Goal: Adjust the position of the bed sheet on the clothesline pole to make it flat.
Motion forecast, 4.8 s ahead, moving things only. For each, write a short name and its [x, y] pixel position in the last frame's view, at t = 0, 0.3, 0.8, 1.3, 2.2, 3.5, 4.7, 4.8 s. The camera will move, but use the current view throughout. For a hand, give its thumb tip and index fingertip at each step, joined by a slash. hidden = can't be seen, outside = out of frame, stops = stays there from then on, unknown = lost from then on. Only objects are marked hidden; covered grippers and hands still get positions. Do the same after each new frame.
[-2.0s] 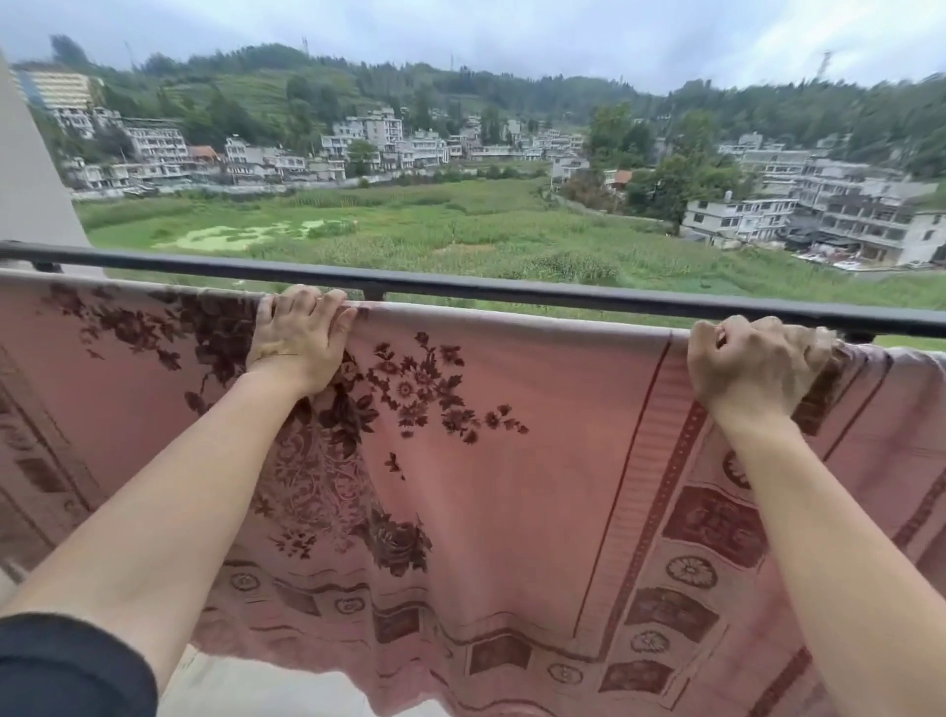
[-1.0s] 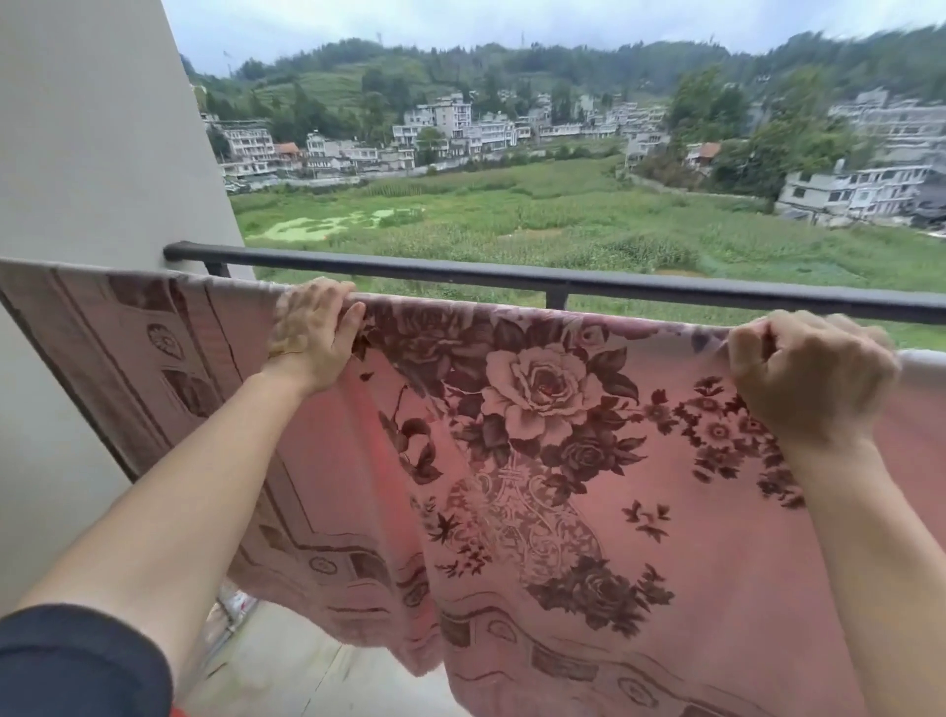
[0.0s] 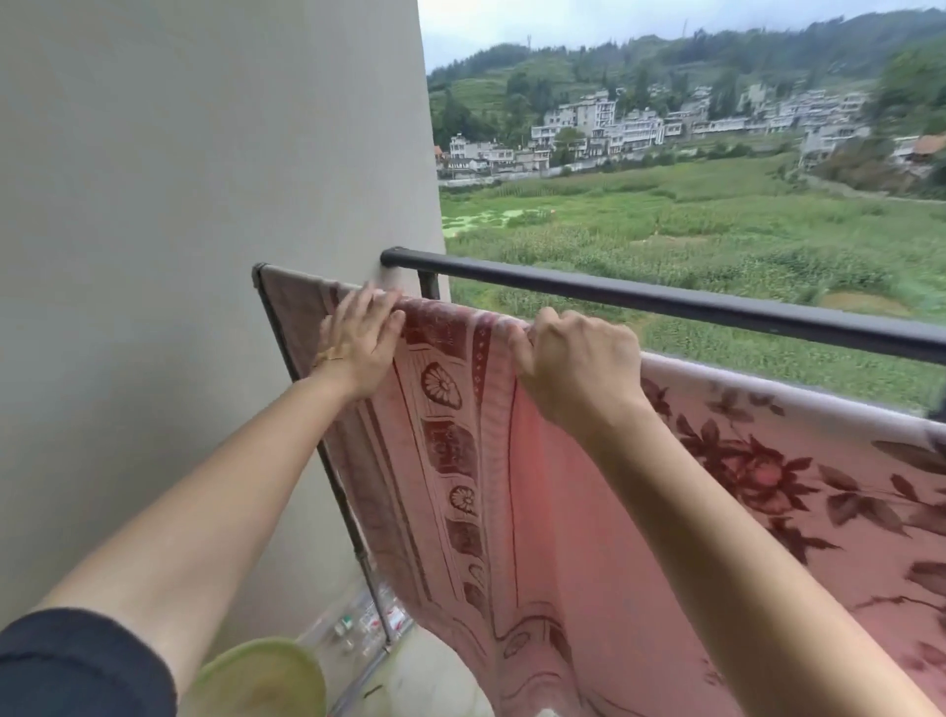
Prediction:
pink floral bed sheet: [576, 517] [500, 469] [398, 416] [331, 397] [348, 410] outside stops
left hand: [400, 313]/[391, 285] [314, 297]/[306, 284] [263, 279]/[269, 297] [242, 280]/[256, 286] [253, 245]/[273, 241] outside unknown
right hand: [512, 319]/[548, 344] [413, 302]/[453, 311] [304, 262]/[343, 288] [282, 283]/[296, 284] [305, 236]/[335, 267] unknown

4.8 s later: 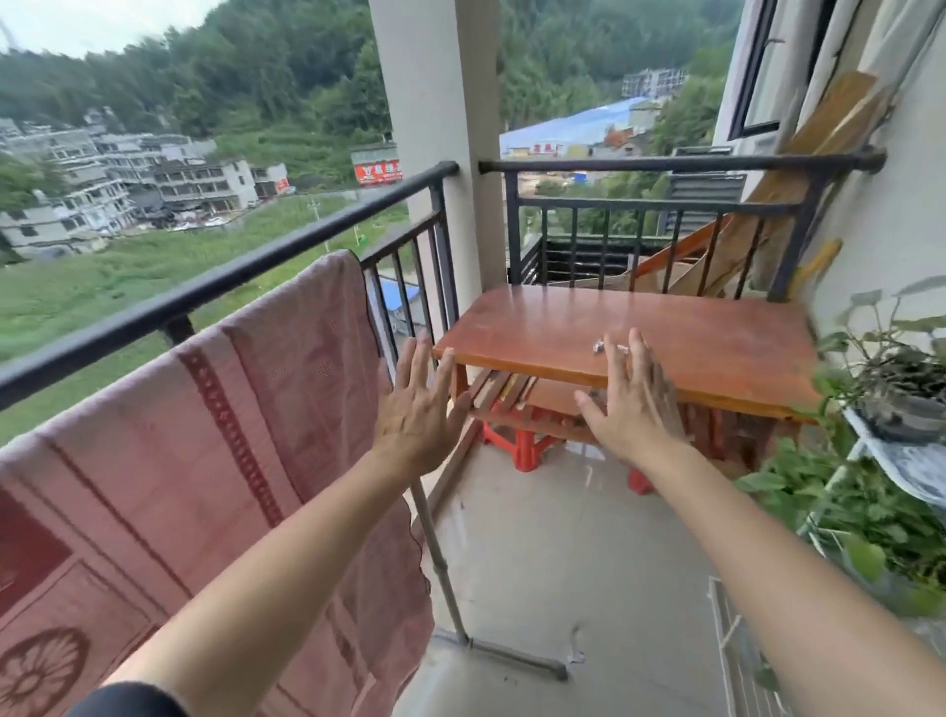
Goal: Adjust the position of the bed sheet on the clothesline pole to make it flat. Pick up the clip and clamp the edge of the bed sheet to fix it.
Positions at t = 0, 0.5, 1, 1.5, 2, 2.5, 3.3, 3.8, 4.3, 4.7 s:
pink floral bed sheet: [207, 480] [207, 480] [207, 480] [207, 480] [440, 304] [457, 278] [551, 337] stops
pale grey clothes clip: hidden [644, 353] [644, 353] [644, 353] [644, 353] [644, 353] [644, 353] [644, 353] [644, 353] [629, 338]
left hand: [466, 391]/[448, 348] [474, 300]/[455, 278] [437, 354]/[418, 354] [411, 363]/[397, 385] [360, 323]/[354, 335] [390, 312]/[380, 311] [453, 332]/[435, 337] [572, 315]/[554, 305] [608, 358]/[595, 361] [593, 360]/[580, 364]
right hand: [581, 390]/[612, 334] [527, 305]/[535, 268] [436, 334]/[424, 312] [358, 341]/[327, 348] [338, 280]/[344, 290] [331, 239]/[335, 247] [481, 311]/[475, 312] [611, 316]/[610, 314] [638, 348]/[658, 350] [631, 335]/[640, 340]

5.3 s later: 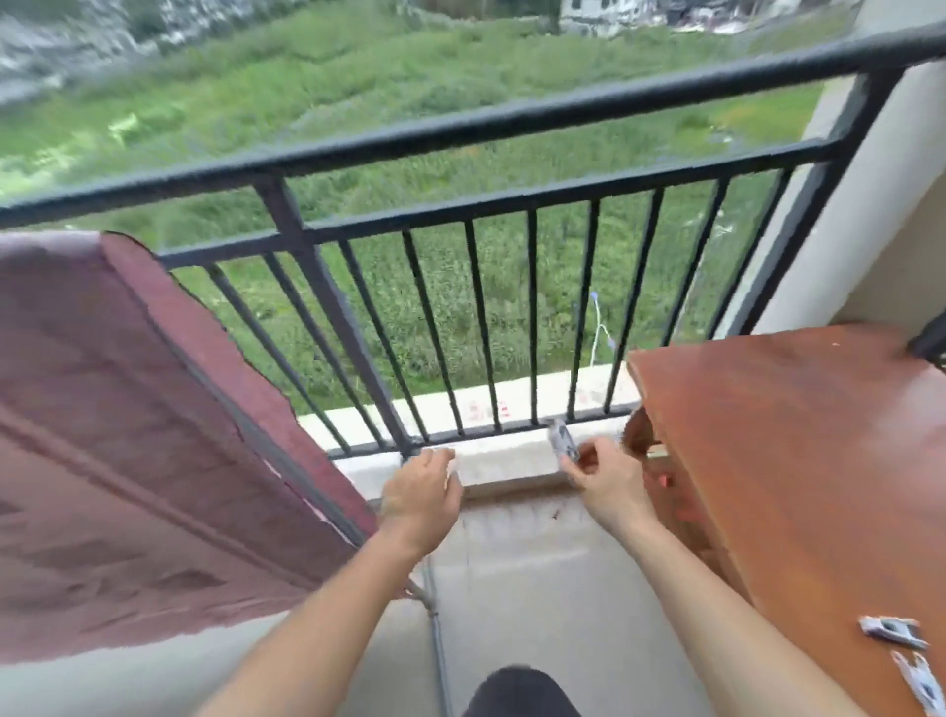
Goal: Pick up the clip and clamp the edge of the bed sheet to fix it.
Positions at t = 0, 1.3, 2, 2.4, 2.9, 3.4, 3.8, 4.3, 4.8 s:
pink floral bed sheet: [140, 444] outside outside outside outside outside [390, 554] stops
pale grey clothes clip: [563, 442] [397, 430] [373, 421] [342, 379] [283, 363] [242, 367] [244, 377] stops
left hand: [454, 474]/[454, 456] [304, 478]/[314, 402] [195, 382]/[266, 340] [196, 363]/[202, 358] [183, 342]/[199, 337] [215, 335]/[214, 336] [315, 263]/[305, 263] [596, 429]/[597, 374] [803, 590]/[799, 536]
right hand: [560, 464]/[578, 468] [407, 435]/[415, 430] [377, 425]/[388, 426] [351, 382]/[356, 370] [306, 359]/[309, 347] [251, 377]/[268, 341] [365, 331]/[377, 306] [712, 504]/[734, 484] [911, 695]/[944, 683]

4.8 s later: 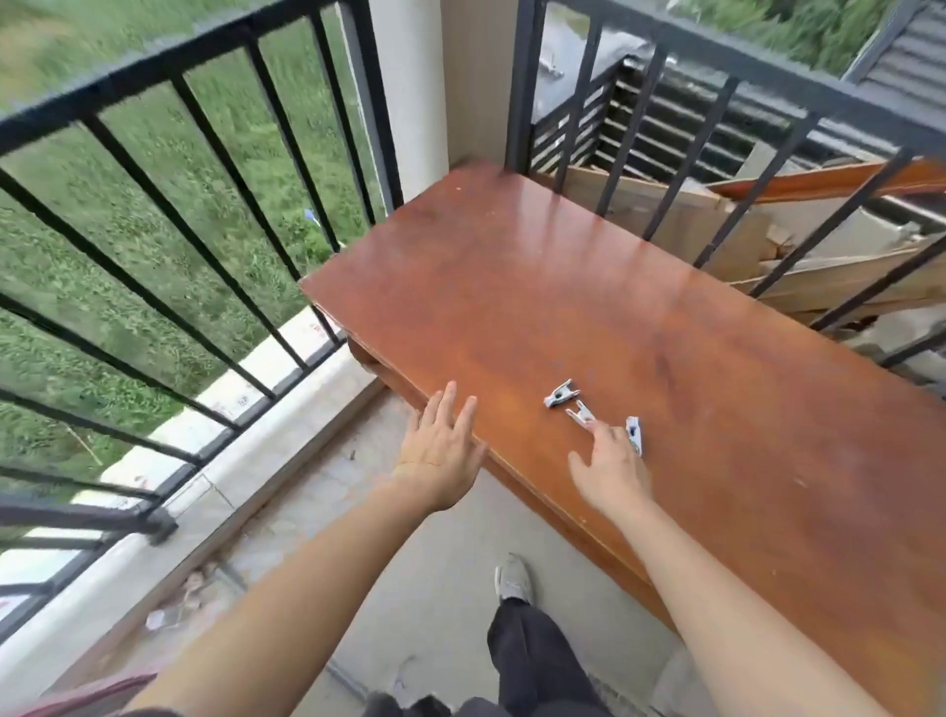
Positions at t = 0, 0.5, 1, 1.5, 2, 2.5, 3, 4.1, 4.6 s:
pink floral bed sheet: [89, 698] [89, 698] [89, 698] [89, 698] outside outside outside outside outside
pale grey clothes clip: [634, 433] [631, 433] [494, 349] [219, 510] [174, 645] [126, 668] [109, 672] hidden [113, 674]
left hand: [486, 436]/[471, 391] [528, 472]/[517, 447] [396, 465]/[372, 430] [99, 709]/[50, 625] [46, 701]/[54, 691] outside/[46, 704] outside/[38, 716] [90, 610]/[64, 588] [370, 478]/[342, 447]
right hand: [575, 450]/[589, 424] [608, 441]/[642, 448] [497, 365]/[499, 357] [239, 521]/[251, 500] [202, 650]/[210, 622] [162, 655]/[166, 636] [149, 656]/[155, 636] [172, 603]/[178, 553] [456, 436]/[477, 389]

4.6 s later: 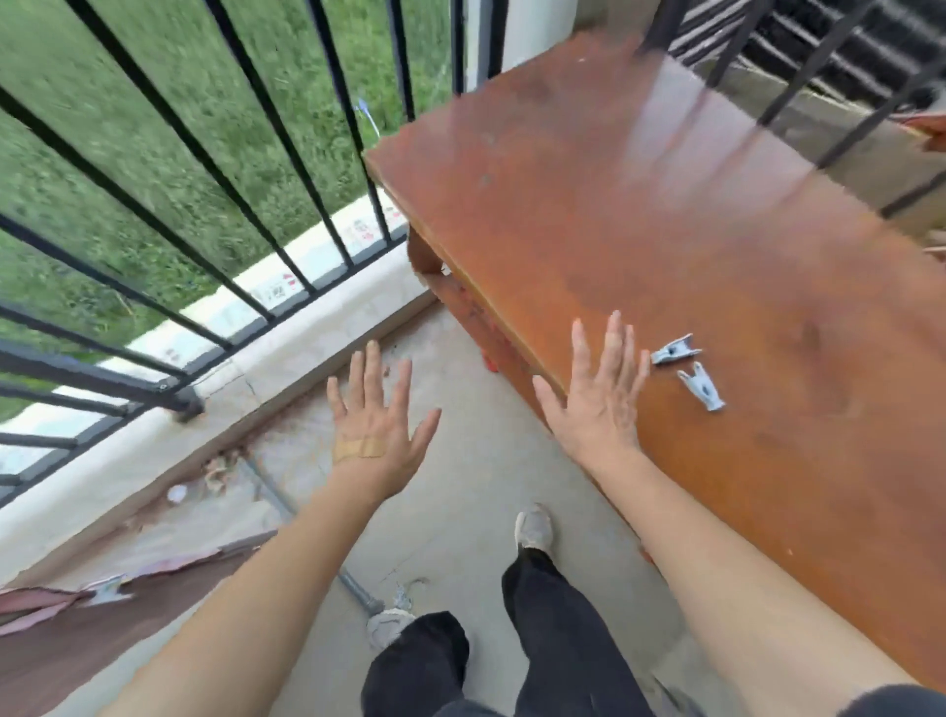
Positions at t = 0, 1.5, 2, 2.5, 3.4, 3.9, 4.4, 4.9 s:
pale grey clothes clip: [701, 387] outside hidden hidden hidden hidden hidden hidden
left hand: [433, 409]/[401, 364] outside unknown
right hand: [546, 377]/[585, 324] outside unknown

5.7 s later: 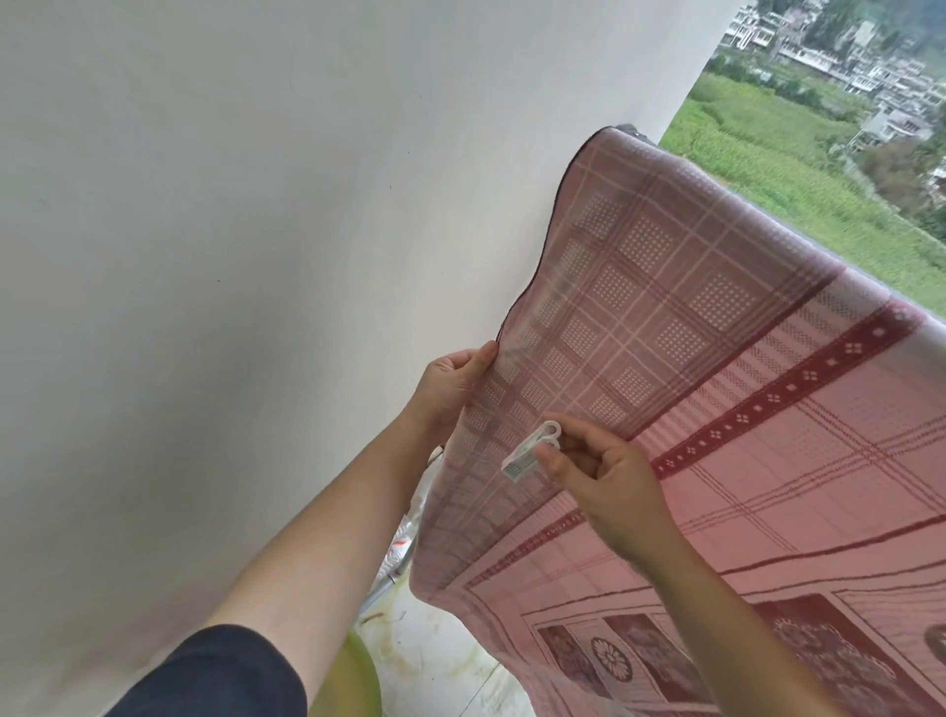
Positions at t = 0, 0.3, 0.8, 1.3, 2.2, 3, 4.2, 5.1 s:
pink floral bed sheet: [695, 444] [673, 463] [646, 471] [674, 478] [674, 478] [674, 478] [674, 478] hidden
pale grey clothes clip: [531, 451] [483, 304] [495, 324] [498, 325] [498, 325] hidden hidden hidden
left hand: [495, 348]/[505, 363] [493, 359]/[501, 374] [490, 363]/[497, 371] [436, 355]/[446, 366] [730, 692]/[707, 600] unknown
right hand: [541, 450]/[541, 416] [479, 288]/[479, 258] [470, 307]/[464, 303] [435, 279]/[430, 241] outside unknown

